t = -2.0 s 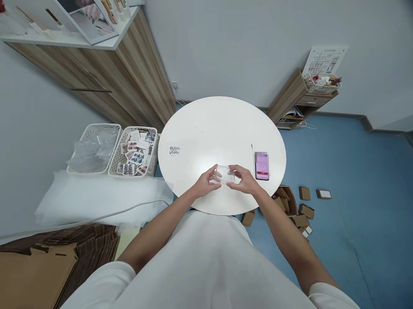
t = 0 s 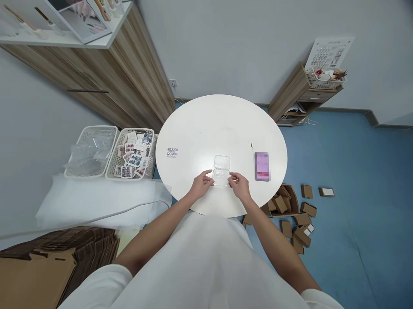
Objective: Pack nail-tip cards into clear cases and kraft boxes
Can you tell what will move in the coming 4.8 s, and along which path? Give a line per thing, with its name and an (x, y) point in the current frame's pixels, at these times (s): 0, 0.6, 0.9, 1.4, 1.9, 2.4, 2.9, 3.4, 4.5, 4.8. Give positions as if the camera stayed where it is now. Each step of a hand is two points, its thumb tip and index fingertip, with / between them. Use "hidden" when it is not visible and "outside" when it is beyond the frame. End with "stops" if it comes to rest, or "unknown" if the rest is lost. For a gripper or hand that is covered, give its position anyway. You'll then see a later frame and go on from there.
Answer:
card of purple nail tips: (172, 152) (172, 152) (172, 152) (172, 152) (172, 152) (172, 152) (172, 154) (175, 158) (178, 160) (188, 163)
left hand: (214, 181)/(212, 172) (214, 186)/(216, 177) (212, 187)/(215, 179) (214, 187)/(213, 176) (192, 187)/(191, 180) (165, 161)/(166, 151) (167, 159)/(170, 150) (169, 162)/(172, 154) (172, 166)/(175, 156) (181, 168)/(184, 156)
right hand: (230, 179)/(229, 175) (227, 182)/(225, 174) (226, 188)/(224, 174) (227, 187)/(226, 173) (220, 178)/(216, 174) (182, 164)/(182, 155) (177, 160)/(177, 150) (179, 164)/(180, 154) (181, 168)/(183, 154) (190, 171)/(193, 156)

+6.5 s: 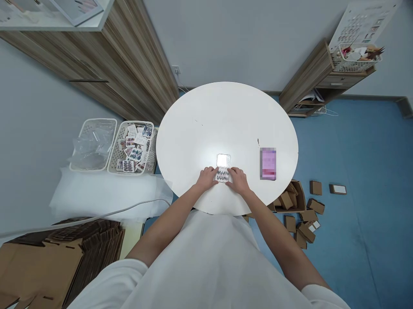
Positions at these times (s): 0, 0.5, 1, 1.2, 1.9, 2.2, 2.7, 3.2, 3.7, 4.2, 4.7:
clear plastic hinged case: (223, 167) (223, 168) (222, 170) (222, 173) (224, 180) (228, 181) (229, 183) (229, 184) (229, 184) (231, 184) (234, 184)
card of purple nail tips: (223, 175) (222, 175) (222, 177) (220, 180) (224, 188) (228, 190) (229, 194) (229, 188) (229, 186) (231, 186) (235, 186)
left hand: (217, 182)/(219, 170) (218, 183)/(216, 167) (216, 186)/(218, 180) (214, 186)/(218, 179) (217, 190)/(217, 182) (221, 192)/(222, 188) (222, 196)/(223, 191) (221, 188)/(223, 185) (218, 182)/(222, 182) (225, 192)/(223, 180) (228, 191)/(225, 182)
right hand: (227, 183)/(227, 170) (227, 185)/(229, 169) (228, 184)/(227, 170) (228, 187)/(227, 173) (232, 196)/(233, 179) (240, 186)/(237, 178) (238, 178)/(237, 171) (239, 183)/(237, 177) (239, 184)/(237, 178) (239, 192)/(241, 189) (242, 191)/(245, 188)

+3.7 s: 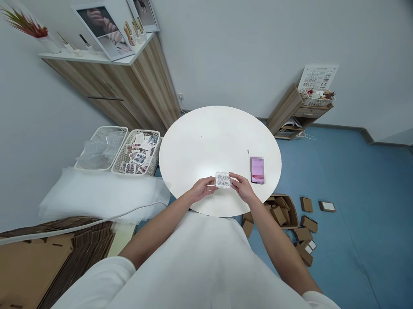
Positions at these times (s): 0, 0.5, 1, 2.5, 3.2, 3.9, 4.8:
clear plastic hinged case: (223, 180) (224, 181) (228, 181) (174, 160) (173, 157) stops
card of purple nail tips: (223, 180) (224, 182) (228, 182) (174, 160) (173, 158) hidden (173, 155)
left hand: (214, 178)/(218, 180) (219, 186)/(218, 179) (222, 187)/(219, 181) (169, 167)/(169, 155) (168, 162)/(170, 151) (166, 168)/(161, 159) (143, 218)/(135, 207)
right hand: (232, 180)/(230, 175) (231, 186)/(234, 186) (234, 186)/(237, 186) (177, 167)/(180, 154) (177, 164)/(180, 152) (181, 175)/(185, 163) (157, 206)/(143, 198)

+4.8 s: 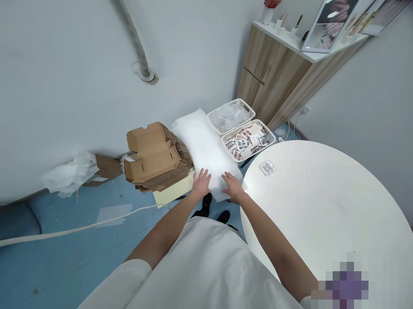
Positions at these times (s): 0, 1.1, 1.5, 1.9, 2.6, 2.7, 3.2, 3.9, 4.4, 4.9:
white foam wrapping sheet: (206, 153) (206, 153) (204, 151) (204, 153) (209, 156) (210, 157) (261, 208) (284, 220) (286, 221) (288, 221)
left hand: (210, 188)/(212, 176) (203, 177)/(209, 169) (198, 168)/(201, 162) (200, 160)/(200, 160) (212, 183)/(214, 174) (215, 177)/(215, 171) (248, 187)/(249, 175) (269, 219)/(272, 201) (273, 217)/(281, 204) (265, 229)/(277, 222)
right hand: (224, 192)/(221, 176) (209, 176)/(208, 174) (222, 172)/(215, 169) (222, 175)/(213, 171) (232, 167)/(233, 158) (239, 171)/(236, 162) (290, 225)/(289, 211) (295, 260)/(307, 252) (287, 259)/(300, 250) (277, 252)/(288, 248)

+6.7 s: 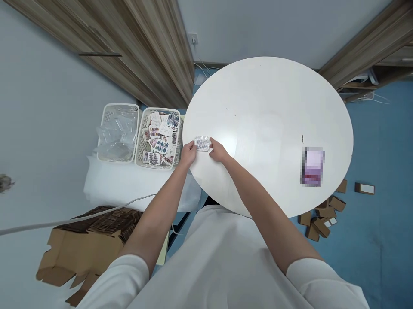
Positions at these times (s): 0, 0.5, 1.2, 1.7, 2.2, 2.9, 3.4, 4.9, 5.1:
clear plastic hinged case: (202, 144) (230, 154) (254, 184) (254, 184) (254, 184) (254, 184) (255, 182) (256, 188) (254, 186)
card of purple nail tips: (202, 144) (230, 154) (255, 185) (256, 186) (256, 186) (256, 186) hidden hidden hidden
left hand: (194, 146)/(195, 143) (224, 160)/(223, 148) (242, 191)/(248, 184) (243, 199)/(244, 188) (241, 199)/(240, 201) (242, 182)/(242, 183) (253, 189)/(253, 183) (252, 187)/(251, 180) (249, 184)/(247, 178)
right hand: (212, 154)/(209, 140) (234, 164)/(239, 147) (259, 193)/(261, 176) (265, 199)/(264, 187) (264, 202)/(262, 203) (269, 192)/(265, 186) (260, 194)/(257, 189) (264, 188)/(260, 180) (262, 183)/(259, 179)

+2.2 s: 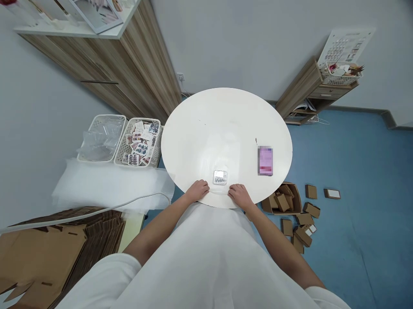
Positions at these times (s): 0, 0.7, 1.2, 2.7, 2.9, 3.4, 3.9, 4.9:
left hand: (209, 191)/(209, 193) (210, 176)/(211, 177) (217, 178)/(217, 174) (217, 178)/(218, 174) (216, 176)/(215, 173) (215, 177)/(216, 169) (214, 186)/(218, 178) (214, 171)/(213, 169)
right hand: (230, 193)/(229, 196) (231, 181)/(229, 177) (226, 186)/(223, 182) (227, 178)/(225, 173) (227, 176)/(225, 174) (229, 175)/(228, 170) (226, 188)/(224, 181) (229, 169)/(229, 168)

